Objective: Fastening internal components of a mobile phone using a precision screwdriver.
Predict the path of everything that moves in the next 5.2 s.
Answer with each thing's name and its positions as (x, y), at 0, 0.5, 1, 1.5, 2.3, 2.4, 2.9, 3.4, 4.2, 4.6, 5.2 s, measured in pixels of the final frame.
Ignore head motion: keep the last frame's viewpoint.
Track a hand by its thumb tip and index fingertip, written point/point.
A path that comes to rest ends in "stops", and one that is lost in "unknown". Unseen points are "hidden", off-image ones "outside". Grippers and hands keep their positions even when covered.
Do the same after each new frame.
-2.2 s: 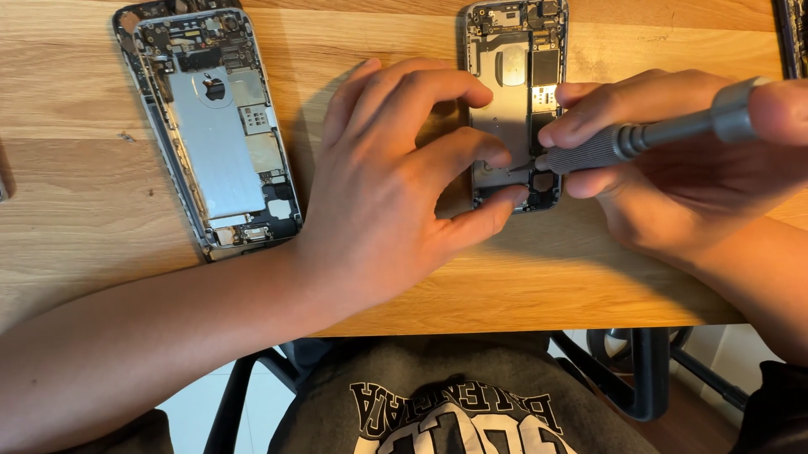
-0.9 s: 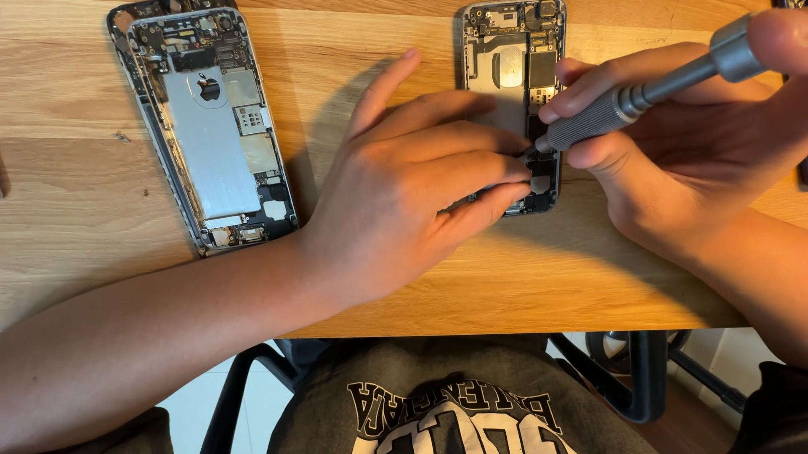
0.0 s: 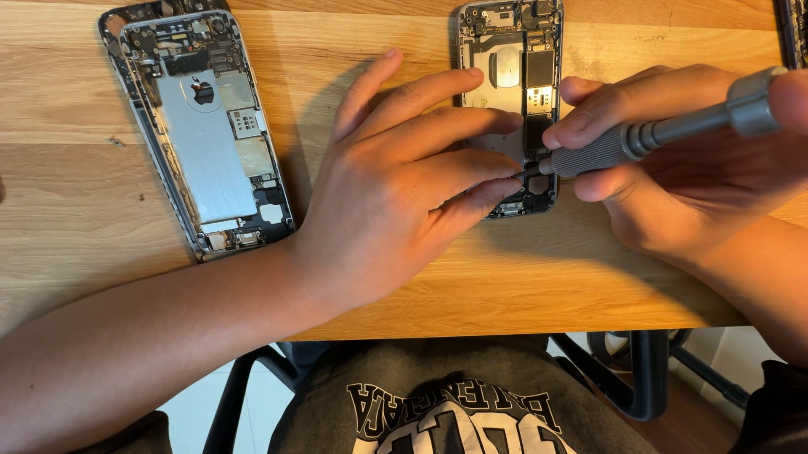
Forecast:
silver precision screwdriver: (649, 136) (654, 136) (684, 136) (655, 131) (647, 138) (647, 137) (639, 141) (628, 167) (632, 166) (646, 118) (628, 117)
left hand: (517, 176)/(508, 177) (514, 175)/(502, 178) (505, 203)/(495, 180) (482, 207)/(467, 217) (473, 199)/(464, 213) (473, 199)/(463, 214) (470, 198)/(464, 213) (469, 198)/(470, 209) (471, 200)/(472, 211) (473, 202)/(465, 213) (486, 190)/(481, 180)
right hand: (595, 169)/(783, 72) (594, 166)/(745, 47) (618, 164)/(661, 119) (615, 147)/(738, 99) (618, 154)/(723, 114) (613, 157)/(720, 111) (607, 166)/(707, 115) (620, 201)/(648, 191) (606, 158)/(690, 164) (619, 127)/(738, 59) (573, 148)/(612, 115)

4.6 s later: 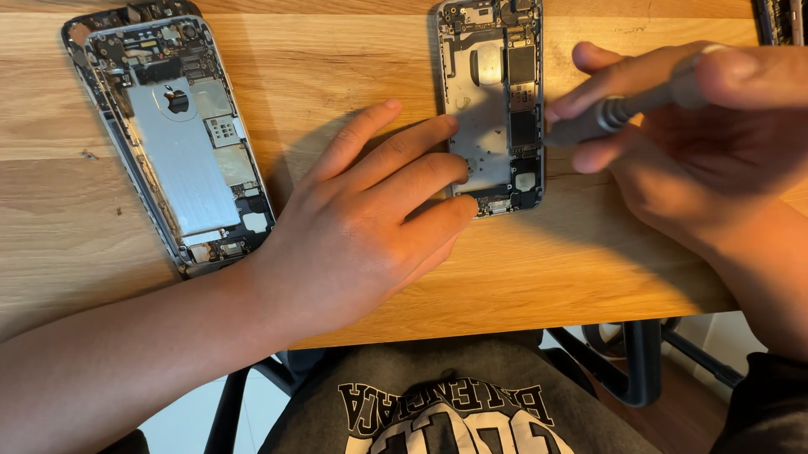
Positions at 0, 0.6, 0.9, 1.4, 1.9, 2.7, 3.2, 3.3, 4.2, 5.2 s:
silver precision screwdriver: (625, 111) (608, 111) (591, 150) (599, 145) (596, 148) (597, 154) (610, 146) (609, 143) (593, 154) (581, 187)
left hand: (458, 202)/(450, 213) (470, 189)/(464, 179) (476, 186)/(468, 189) (477, 192)/(465, 193) (479, 191)/(465, 194) (481, 192)/(463, 201) (478, 215)/(464, 201) (477, 217)/(463, 208) (468, 202)/(453, 219) (469, 205)/(452, 221)
right hand: (600, 120)/(712, 50) (556, 143)/(592, 109) (553, 185)/(636, 95) (561, 183)/(683, 78) (555, 183)/(644, 89) (559, 185)/(663, 81) (580, 166)/(701, 103) (582, 156)/(695, 106) (578, 180)/(646, 133) (562, 213)/(618, 217)

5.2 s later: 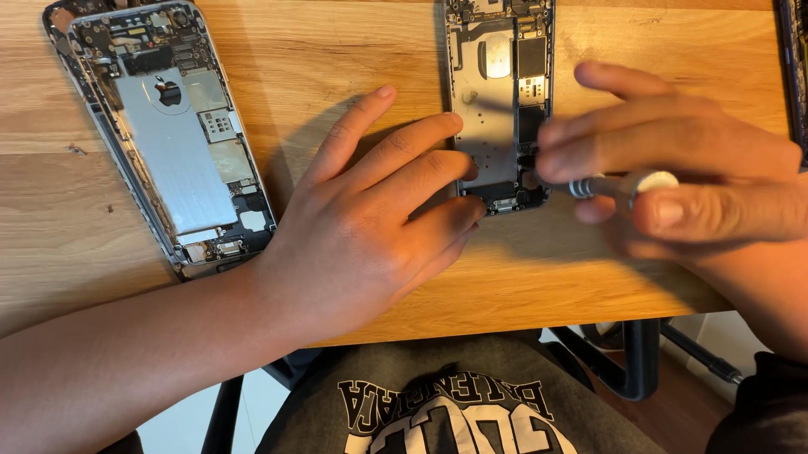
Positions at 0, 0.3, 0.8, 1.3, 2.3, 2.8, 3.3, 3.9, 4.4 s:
silver precision screwdriver: (596, 187) (602, 182) (604, 179) (610, 74) (654, 95) (653, 95) (643, 132) (678, 131) (665, 134)
left hand: (475, 204)/(457, 220) (473, 203)/(458, 219) (476, 211)/(461, 218) (473, 202)/(449, 225) (493, 193)/(488, 183) (492, 186)/(486, 180) stops
right hand: (573, 212)/(640, 222) (607, 186)/(655, 198) (609, 218)/(657, 199) (582, 83)/outside (606, 154)/outside (605, 153)/outside (585, 170)/(807, 57) (620, 177)/(608, 123) (604, 170)/(607, 129)

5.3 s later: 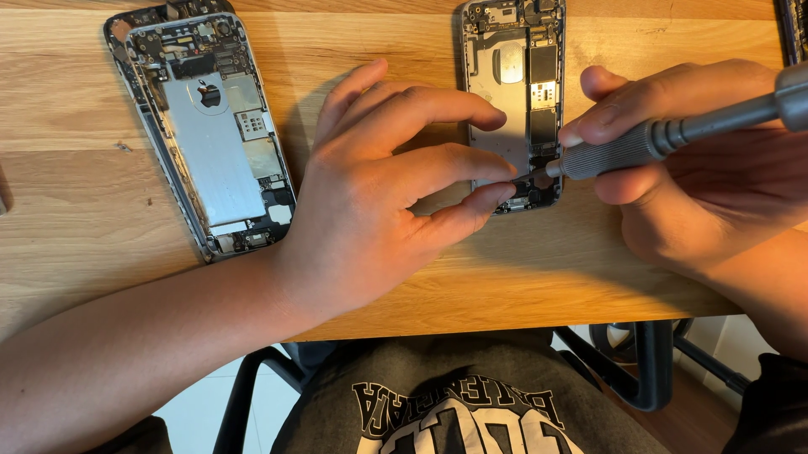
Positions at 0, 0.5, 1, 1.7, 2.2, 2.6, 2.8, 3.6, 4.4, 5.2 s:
silver precision screwdriver: (672, 134) (665, 136) (669, 145) (620, 182) (565, 198) (559, 200) (558, 227) (550, 229) (614, 123) (597, 161)
left hand: (509, 185)/(503, 177) (510, 185)/(501, 179) (495, 213)/(495, 179) (481, 211)/(466, 199) (486, 209)/(457, 203) (484, 208)/(457, 202) (485, 203)/(466, 195) (486, 204)/(472, 192) (482, 207)/(480, 194) (484, 195)/(483, 186)
right hand: (618, 168)/(613, 134) (608, 168)/(614, 137) (614, 177)/(620, 144) (615, 225)/(650, 174) (568, 226)/(608, 184) (577, 228)/(568, 190) (608, 245)/(531, 210) (577, 278)/(576, 224) (599, 149)/(709, 71) (578, 177)/(688, 113)

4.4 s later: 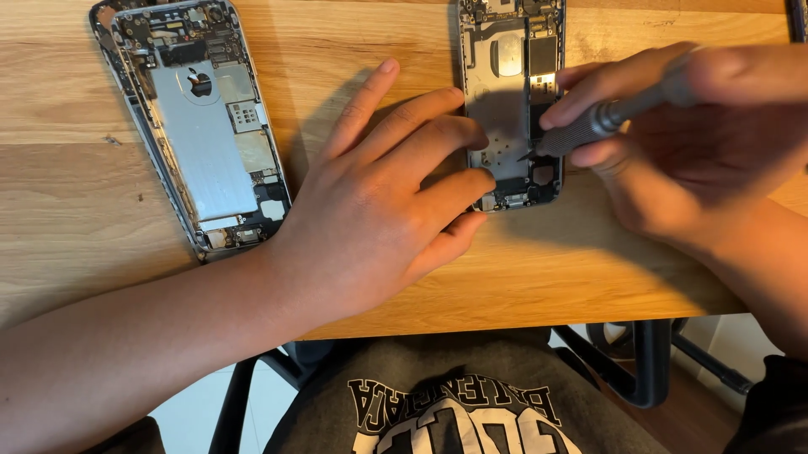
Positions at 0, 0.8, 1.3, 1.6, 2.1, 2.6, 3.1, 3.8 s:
silver precision screwdriver: (614, 115) (597, 152) (591, 165) (592, 163) (591, 163) (626, 165) (601, 168) (593, 192)
left hand: (480, 201)/(477, 188) (481, 188)/(481, 179) (488, 188)/(478, 188) (489, 189)/(481, 191) (493, 189)/(484, 188) (493, 217)/(487, 198) (493, 195)/(488, 195) (497, 178)/(504, 178)
right hand: (598, 143)/(713, 57) (577, 170)/(693, 98) (587, 193)/(633, 145) (589, 193)/(682, 121) (582, 193)/(674, 118) (615, 205)/(709, 143) (609, 206)/(641, 149) (649, 217)/(567, 174)

